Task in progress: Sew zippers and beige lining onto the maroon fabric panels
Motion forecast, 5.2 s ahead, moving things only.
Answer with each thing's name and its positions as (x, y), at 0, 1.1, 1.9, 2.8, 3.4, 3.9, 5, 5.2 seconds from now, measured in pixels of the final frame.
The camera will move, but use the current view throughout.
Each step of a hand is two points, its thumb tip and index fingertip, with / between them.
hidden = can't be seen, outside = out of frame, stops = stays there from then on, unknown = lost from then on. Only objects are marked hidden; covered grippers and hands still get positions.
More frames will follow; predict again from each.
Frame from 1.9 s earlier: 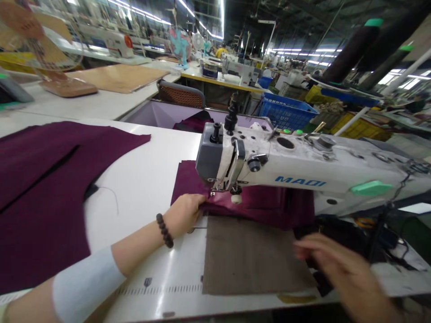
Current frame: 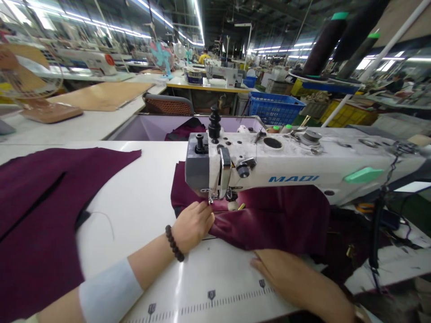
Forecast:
maroon fabric panel with zipper and attached lining: (259, 218) (255, 216) (249, 216) (245, 220) (253, 214) stops
left hand: (217, 219)/(213, 223) (212, 241)/(210, 209) (215, 239)/(212, 209) (218, 238)/(212, 209) (216, 242)/(216, 208) (215, 240)/(215, 210) (215, 239)/(216, 206) (215, 240)/(217, 204)

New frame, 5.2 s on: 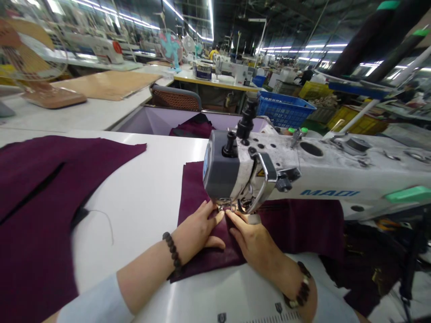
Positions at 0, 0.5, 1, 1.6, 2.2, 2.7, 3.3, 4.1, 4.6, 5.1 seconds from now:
maroon fabric panel with zipper and attached lining: (271, 223) (271, 223) (271, 224) (271, 223) (272, 223) (271, 222) (272, 244) (236, 273) (234, 272) (241, 284)
left hand: (225, 251)/(227, 210) (227, 252)/(223, 217) (225, 254)/(222, 217) (227, 253)/(225, 217) (227, 249)/(223, 217) (225, 244)/(219, 218) unknown
right hand: (235, 228)/(225, 210) (235, 227)/(223, 210) (236, 227)/(223, 211) (236, 225)/(223, 209) (235, 223)/(222, 208) (233, 220)/(223, 206) (254, 302)/(239, 272) (235, 238)/(224, 218) (235, 237)/(223, 217) (235, 247)/(230, 243)

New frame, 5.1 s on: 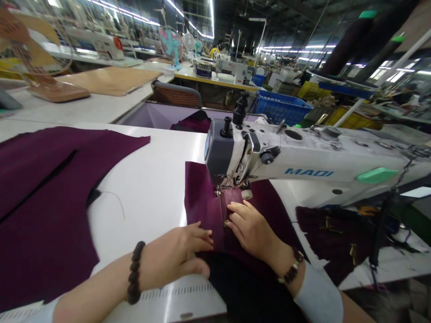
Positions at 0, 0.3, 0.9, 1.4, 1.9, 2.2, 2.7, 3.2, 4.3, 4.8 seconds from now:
maroon fabric panel with zipper and attached lining: (234, 249) (238, 275) (254, 270) (262, 250) (256, 251) (251, 253) (229, 293) (233, 286) (229, 260) (228, 255)
left hand: (210, 273)/(216, 252) (197, 318)/(209, 306) (215, 299)/(228, 288) (233, 317)/(232, 309) outside outside (208, 247)/(209, 240) (220, 276)/(221, 247) (224, 287)/(228, 256) (223, 270)/(226, 241)
right hand: (230, 222)/(226, 221) (263, 298)/(244, 261) (279, 313)/(263, 274) (282, 319)/(272, 300) outside/(262, 286) outside/(257, 291) outside outside (234, 245)/(224, 225) (228, 231)/(223, 212)

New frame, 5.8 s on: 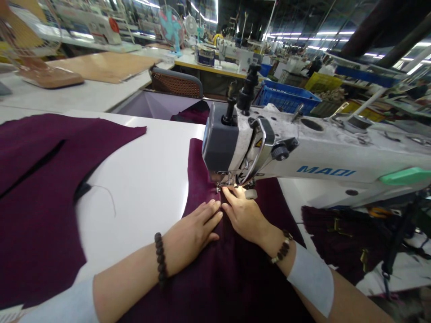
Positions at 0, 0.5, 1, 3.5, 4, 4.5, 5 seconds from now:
maroon fabric panel with zipper and attached lining: (228, 244) (227, 245) (226, 238) (222, 199) (230, 215) (231, 218) (233, 221)
left hand: (216, 236)/(223, 214) (214, 275)/(224, 238) (215, 262)/(224, 231) (212, 207)/(220, 196) (221, 220)/(216, 205) (214, 232)/(217, 210) (226, 227)/(218, 197)
right hand: (225, 204)/(222, 188) (233, 232)/(223, 209) (233, 222)/(224, 201) (228, 187)/(227, 189) (234, 209)/(235, 204) (230, 206)/(238, 194) (225, 209)/(222, 191)

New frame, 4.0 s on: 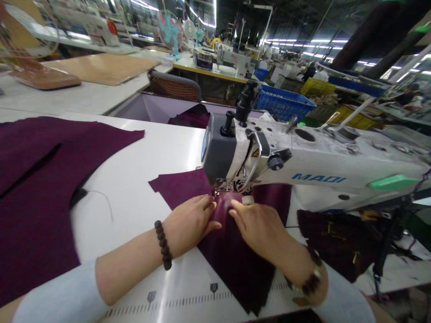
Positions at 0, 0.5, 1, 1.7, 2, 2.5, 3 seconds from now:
left hand: (219, 225)/(214, 209) (212, 236)/(215, 215) (224, 231)/(216, 201) (225, 232)/(215, 198) (224, 229)/(215, 195) (224, 225)/(218, 192) (224, 225)/(217, 193)
right hand: (232, 214)/(232, 208) (228, 210)/(235, 199) (223, 214)/(220, 195) (223, 213)/(220, 196) (221, 211)/(220, 197) (221, 209)/(220, 198) (220, 210)/(218, 200)

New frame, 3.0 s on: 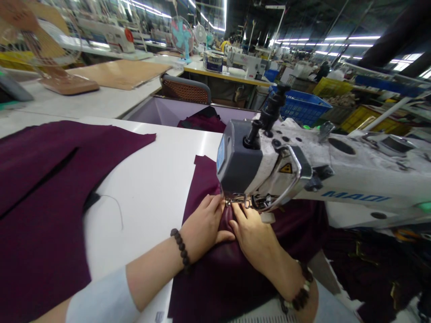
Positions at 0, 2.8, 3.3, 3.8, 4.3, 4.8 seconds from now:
beige square lining piece: hidden outside hidden (285, 295) (261, 273) (258, 270)
right hand: (232, 221)/(230, 209) outside unknown

